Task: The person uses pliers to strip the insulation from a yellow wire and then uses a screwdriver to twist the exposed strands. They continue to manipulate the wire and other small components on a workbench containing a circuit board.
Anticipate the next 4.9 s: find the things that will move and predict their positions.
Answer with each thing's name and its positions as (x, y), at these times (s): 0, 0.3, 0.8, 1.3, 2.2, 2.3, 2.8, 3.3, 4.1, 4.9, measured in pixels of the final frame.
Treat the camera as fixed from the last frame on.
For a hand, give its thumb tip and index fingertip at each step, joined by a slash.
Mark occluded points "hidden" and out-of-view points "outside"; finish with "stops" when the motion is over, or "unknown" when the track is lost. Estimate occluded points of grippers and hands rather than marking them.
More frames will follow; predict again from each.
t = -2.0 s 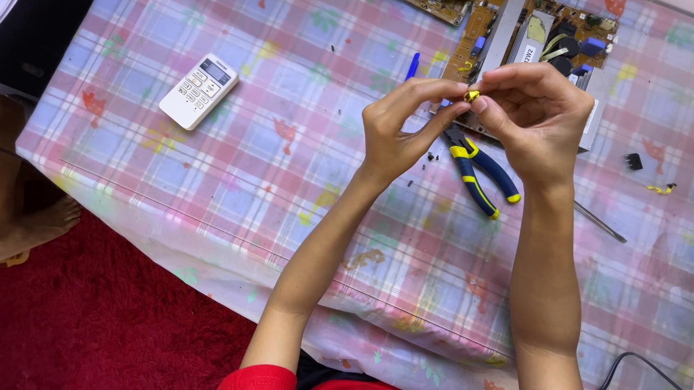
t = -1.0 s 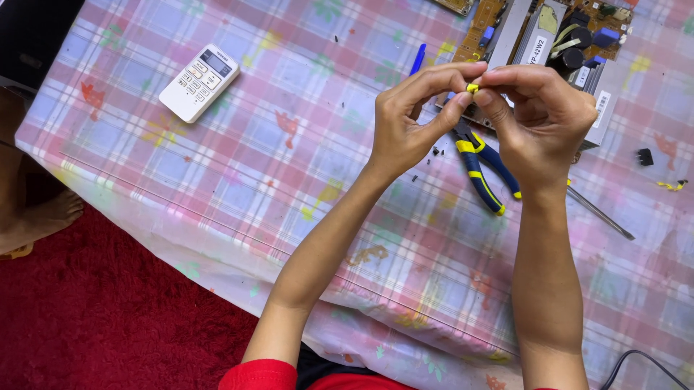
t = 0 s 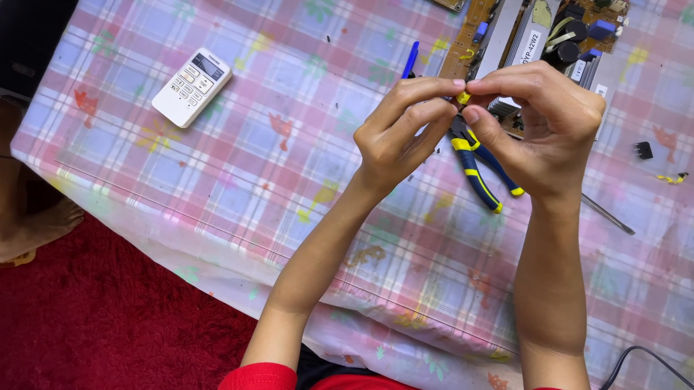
left hand: (454, 107)/(454, 109) (459, 105)/(459, 100) (465, 105)/(468, 91) (463, 108)/(461, 95) (462, 101)/(463, 90) (466, 106)/(466, 94) (465, 107)/(466, 96) (465, 106)/(463, 95) (459, 97)/(455, 89) (463, 108)/(463, 96)
right hand: (465, 99)/(476, 89) (468, 99)/(484, 89) (479, 104)/(487, 87) (470, 108)/(490, 102) (470, 99)/(485, 94) (472, 102)/(488, 95) (469, 104)/(488, 105) (469, 104)/(487, 98) (467, 95)/(476, 96) (464, 110)/(482, 101)

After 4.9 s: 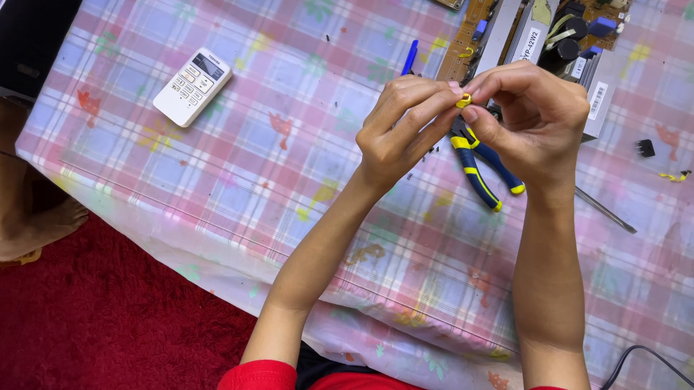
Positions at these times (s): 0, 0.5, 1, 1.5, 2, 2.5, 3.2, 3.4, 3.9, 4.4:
small yellow taped component: (463, 101) (460, 104) (455, 96) (446, 100) (447, 102) (453, 100) (475, 102) (473, 100) (464, 90) (464, 89)
left hand: (458, 106)/(458, 94) (455, 109)/(454, 99) (446, 101)/(447, 95) (439, 100)/(440, 100) (439, 101)/(440, 102) (443, 107)/(447, 105) (465, 111)/(466, 105) (464, 105)/(464, 100) (458, 96)/(460, 92) (461, 94)/(457, 93)
right hand: (460, 107)/(478, 98) (459, 100)/(466, 105) (453, 97)/(472, 95) (456, 98)/(469, 96) (454, 99)/(466, 102) (468, 95)/(472, 103) (493, 97)/(491, 104) (482, 87)/(489, 99) (474, 80)/(469, 83) (473, 80)/(471, 83)

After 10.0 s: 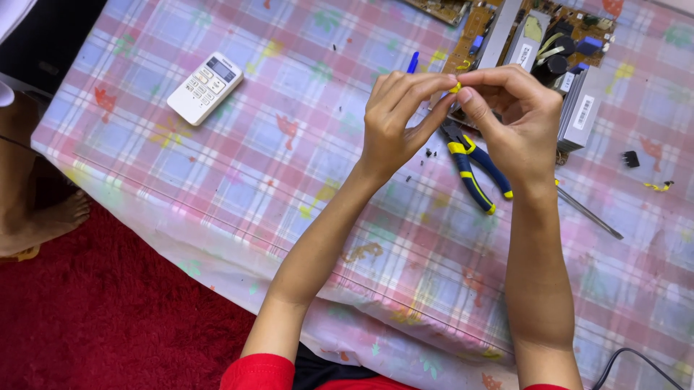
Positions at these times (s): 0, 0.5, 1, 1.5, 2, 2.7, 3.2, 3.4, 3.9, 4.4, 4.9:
small yellow taped component: (455, 88) (456, 91) (469, 108) (465, 93) (462, 89) (457, 89) (439, 88) (434, 93) (448, 90) (409, 60) (416, 63)
yellow-handled screwdriver: (566, 195) (566, 195) (566, 195) (566, 195) (566, 195) (566, 195) (566, 195) (566, 195) (566, 195) (566, 195) (549, 173)
left hand: (455, 91)/(453, 85) (454, 92)/(455, 86) (466, 105)/(471, 102) (456, 97)/(465, 81) (455, 96)/(458, 82) (454, 92)/(457, 75) (428, 89)/(442, 81) (428, 94)/(433, 92) (445, 93)/(445, 88) (410, 69)/(405, 66) (423, 75)/(416, 55)
right hand: (460, 89)/(461, 78) (464, 82)/(465, 85) (480, 100)/(478, 106) (474, 89)/(470, 79) (464, 88)/(468, 81) (464, 83)/(459, 82) (455, 93)/(452, 92) (458, 93)/(454, 92) (456, 93)/(456, 90) (539, 142)/(547, 136) (534, 176)/(545, 164)

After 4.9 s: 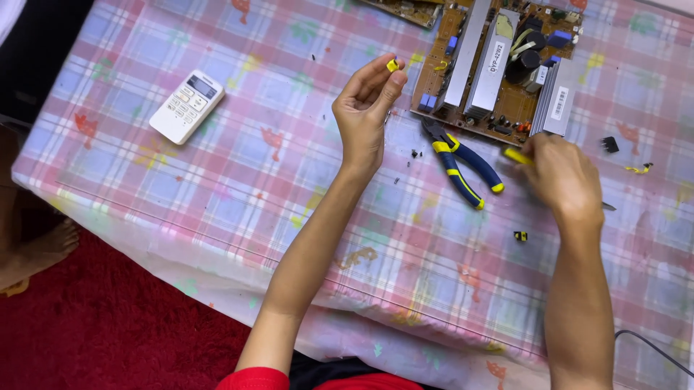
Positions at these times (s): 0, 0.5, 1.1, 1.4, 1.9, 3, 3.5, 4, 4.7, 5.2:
small yellow taped component: (393, 66) (406, 76) (407, 77) (399, 71) (398, 71) hidden (343, 53) (344, 53) hidden hidden
yellow-handled screwdriver: (531, 164) (536, 141) (551, 78) (540, 87) (546, 82) (396, 123) (385, 127) (385, 125) (354, 76) (394, 77)
blue and yellow cutting pliers: (458, 158) (458, 158) (458, 158) (458, 158) (458, 158) (458, 158) (458, 158) (458, 158) (449, 157) (488, 94)
left hand: (400, 77)/(392, 58) (407, 87)/(409, 69) (411, 87)/(409, 68) (405, 79)/(403, 63) (402, 81)/(400, 63) (347, 59)/(353, 51) (332, 54)/(354, 48) (337, 56)/(356, 56) (368, 66)/(382, 69) (415, 80)/(428, 64)

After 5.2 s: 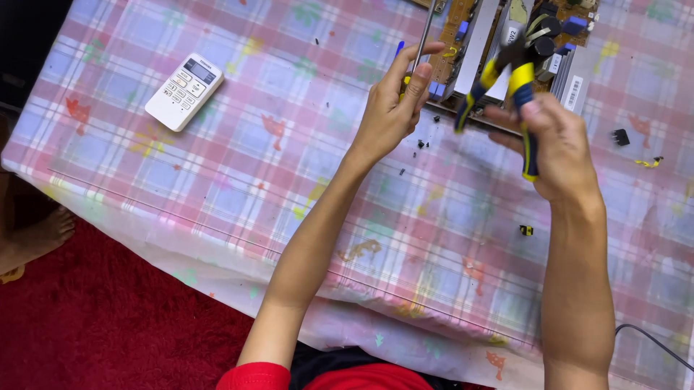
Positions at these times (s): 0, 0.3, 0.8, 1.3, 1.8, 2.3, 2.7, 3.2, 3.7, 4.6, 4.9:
small yellow taped component: hidden hidden hidden hidden (470, 22) (469, 47) (463, 53) (463, 54) (494, 39) (499, 37) (501, 36)
yellow-handled screwdriver: (418, 60) (431, 59) (393, 53) (391, 57) (399, 83) (397, 95) (393, 99) (394, 97) (419, 84) (421, 81) (423, 78)
blue and yellow cutting pliers: (510, 81) (556, 56) (451, 116) (447, 119) (486, 100) (494, 107) (497, 107) (501, 110) (517, 106) (559, 102) (560, 100)
left hand: (429, 66)/(443, 48) (426, 71)/(450, 85) (404, 66)/(402, 70) (402, 68)/(403, 73) (393, 85)/(389, 120) (395, 98)/(382, 133) (391, 101)/(378, 136) (391, 101)/(379, 135) (416, 89)/(406, 110) (420, 88)/(398, 108) (421, 89)/(398, 107)
right hand: (524, 108)/(515, 117) (580, 84)/(543, 82) (472, 90)/(453, 115) (461, 107)/(444, 112) (535, 117)/(461, 111) (539, 134)/(474, 126) (537, 136)/(496, 129) (537, 129)/(509, 112) (543, 136)/(505, 108) (536, 145)/(504, 107) (532, 151)/(503, 113)

